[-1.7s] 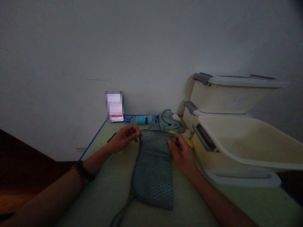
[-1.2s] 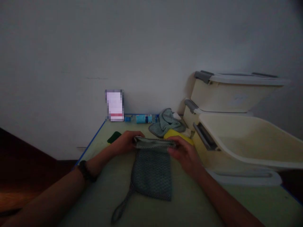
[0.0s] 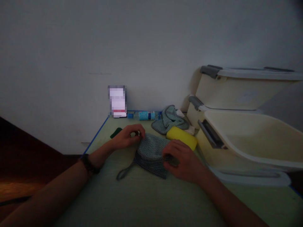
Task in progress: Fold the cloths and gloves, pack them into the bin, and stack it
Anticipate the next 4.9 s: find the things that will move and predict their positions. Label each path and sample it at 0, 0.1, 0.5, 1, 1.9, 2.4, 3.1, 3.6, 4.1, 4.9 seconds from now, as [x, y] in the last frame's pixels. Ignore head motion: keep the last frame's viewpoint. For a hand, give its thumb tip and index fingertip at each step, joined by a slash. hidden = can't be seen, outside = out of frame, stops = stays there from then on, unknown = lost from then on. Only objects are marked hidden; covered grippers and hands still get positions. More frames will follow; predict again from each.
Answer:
gray-green cloth with hanging loop: [152, 155] [152, 155] [152, 154] [155, 158] [157, 155] [153, 162] [158, 159] [157, 158] [158, 155] [160, 148]
left hand: [140, 137]/[143, 139] [141, 137]/[144, 140] [142, 140]/[145, 142] [150, 151]/[155, 147] [160, 160]/[157, 139] [152, 144]/[154, 140] [156, 145]/[156, 140] [155, 144]/[153, 139] [150, 139]/[151, 137] [146, 135]/[145, 134]
right hand: [166, 160]/[163, 158] [165, 161]/[163, 159] [161, 172]/[158, 168] [164, 154]/[160, 144] [164, 149]/[163, 137] [163, 150]/[162, 136] [169, 147]/[168, 140] [168, 149]/[170, 145] [174, 144]/[180, 146] [178, 138]/[181, 145]

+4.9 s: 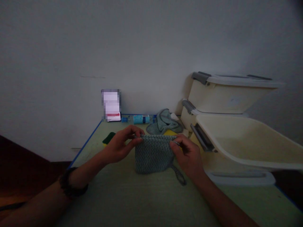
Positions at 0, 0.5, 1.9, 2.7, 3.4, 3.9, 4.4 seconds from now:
gray-green cloth with hanging loop: [154, 153] [153, 150] [151, 152] [154, 144] [157, 147] [157, 141] [160, 145]
left hand: [140, 141]/[139, 139] [142, 136]/[137, 130] [143, 135]/[144, 131] [147, 143]/[148, 131] [140, 143]/[140, 139] [145, 141]/[148, 130] [140, 139]/[142, 137]
right hand: [172, 143]/[175, 150] [172, 141]/[177, 129] [164, 148]/[158, 145] [165, 150]/[161, 144] [171, 147]/[167, 145] [170, 146]/[166, 140] [177, 143]/[172, 143]

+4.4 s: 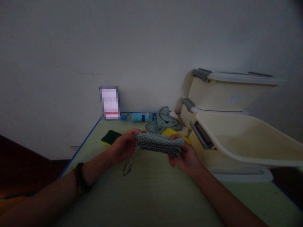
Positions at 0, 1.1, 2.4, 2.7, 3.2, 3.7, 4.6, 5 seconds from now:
gray-green cloth with hanging loop: [159, 143] [155, 139] [154, 145] [153, 142] [153, 139] [152, 139] [153, 141] [154, 145]
left hand: [139, 137]/[140, 135] [151, 146]/[151, 147] [152, 164]/[154, 156] [153, 159]/[154, 149] [153, 154]/[154, 146] [153, 156]/[155, 142] [153, 162]/[157, 144] [155, 167]/[158, 162]
right hand: [176, 141]/[171, 141] [169, 137]/[166, 134] [167, 139]/[170, 137] [168, 139]/[171, 138] [166, 142]/[169, 140] [168, 143]/[167, 142] [165, 142]/[163, 146] [163, 144]/[162, 143]

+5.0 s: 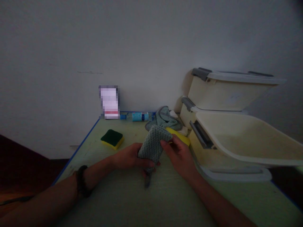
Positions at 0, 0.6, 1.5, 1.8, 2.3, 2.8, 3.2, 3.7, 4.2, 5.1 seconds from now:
gray-green cloth with hanging loop: [154, 144] [167, 135] [257, 97] [254, 105] [223, 116] [162, 151] [155, 147] [155, 145] [154, 157] [210, 152]
open cream plastic bin: [241, 142] [241, 142] [241, 142] [239, 144] [194, 139] [183, 149] [185, 151] [189, 155] [188, 155] [274, 152]
left hand: [154, 166]/[158, 162] [159, 162]/[158, 169] [203, 111]/[187, 107] [209, 123]/[198, 120] [153, 131]/[145, 118] [140, 142]/[136, 126] [141, 142]/[137, 126] [143, 145]/[138, 127] [142, 145]/[139, 127] [204, 131]/[197, 118]
right hand: [162, 143]/[161, 142] [171, 132]/[167, 127] [271, 81]/[246, 86] [265, 93]/[245, 96] [224, 98]/[208, 101] [159, 143]/[151, 144] [151, 139]/[141, 139] [160, 166]/[164, 161] [155, 159]/[146, 140] [225, 144]/[223, 138]

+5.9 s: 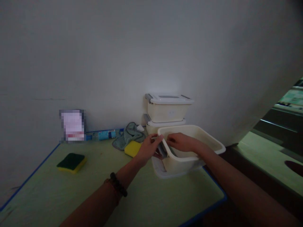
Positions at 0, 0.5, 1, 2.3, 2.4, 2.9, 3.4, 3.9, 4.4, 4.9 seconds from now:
gray-green cloth with hanging loop: [128, 136] [128, 136] [128, 136] [115, 142] [114, 146] [103, 162] [107, 164] [102, 157] [109, 159] [110, 151]
open cream plastic bin: [188, 149] [182, 148] stops
left hand: [163, 136]/[161, 136] [148, 135]/[149, 139] [113, 151]/[114, 151] [103, 153]/[105, 147] [101, 151]/[104, 143] [99, 154]/[101, 146] [96, 150]/[98, 147] [81, 147]/[84, 142] [81, 146]/[83, 140] [77, 142]/[72, 140]
right hand: [166, 143]/[169, 146] [162, 140]/[165, 143] [136, 134]/[137, 138] [124, 140]/[121, 136] [124, 140]/[121, 137] [110, 155]/[118, 136] [121, 149]/[124, 152] [131, 138]/[132, 136] [131, 139]/[130, 137] [134, 135]/[134, 131]

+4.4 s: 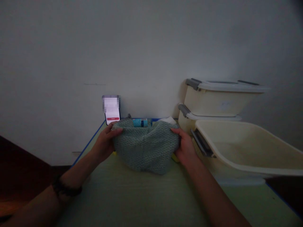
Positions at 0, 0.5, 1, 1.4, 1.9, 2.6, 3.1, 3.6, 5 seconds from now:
gray-green cloth with hanging loop: [147, 146] [148, 139] [163, 135] [156, 149] [146, 155] [133, 150] [131, 157] [141, 168] [143, 157]
yellow sponge: [175, 157] [175, 157] [175, 157] [175, 157] [175, 157] [165, 133] [161, 128] stops
left hand: [123, 129]/[124, 123] [119, 124]/[114, 122] [125, 139]/[124, 137] [122, 130]/[123, 132] [129, 138]/[131, 136] [113, 128]/[118, 125] [113, 126]/[121, 126] [127, 134]/[125, 124] [127, 137]/[125, 132]
right hand: [171, 129]/[170, 127] [175, 126]/[174, 121] [172, 132]/[175, 122] [137, 177]/[136, 166] [156, 139]/[151, 138] [170, 150]/[166, 140] [151, 144]/[145, 141] [162, 134]/[157, 134] [159, 137]/[157, 149]

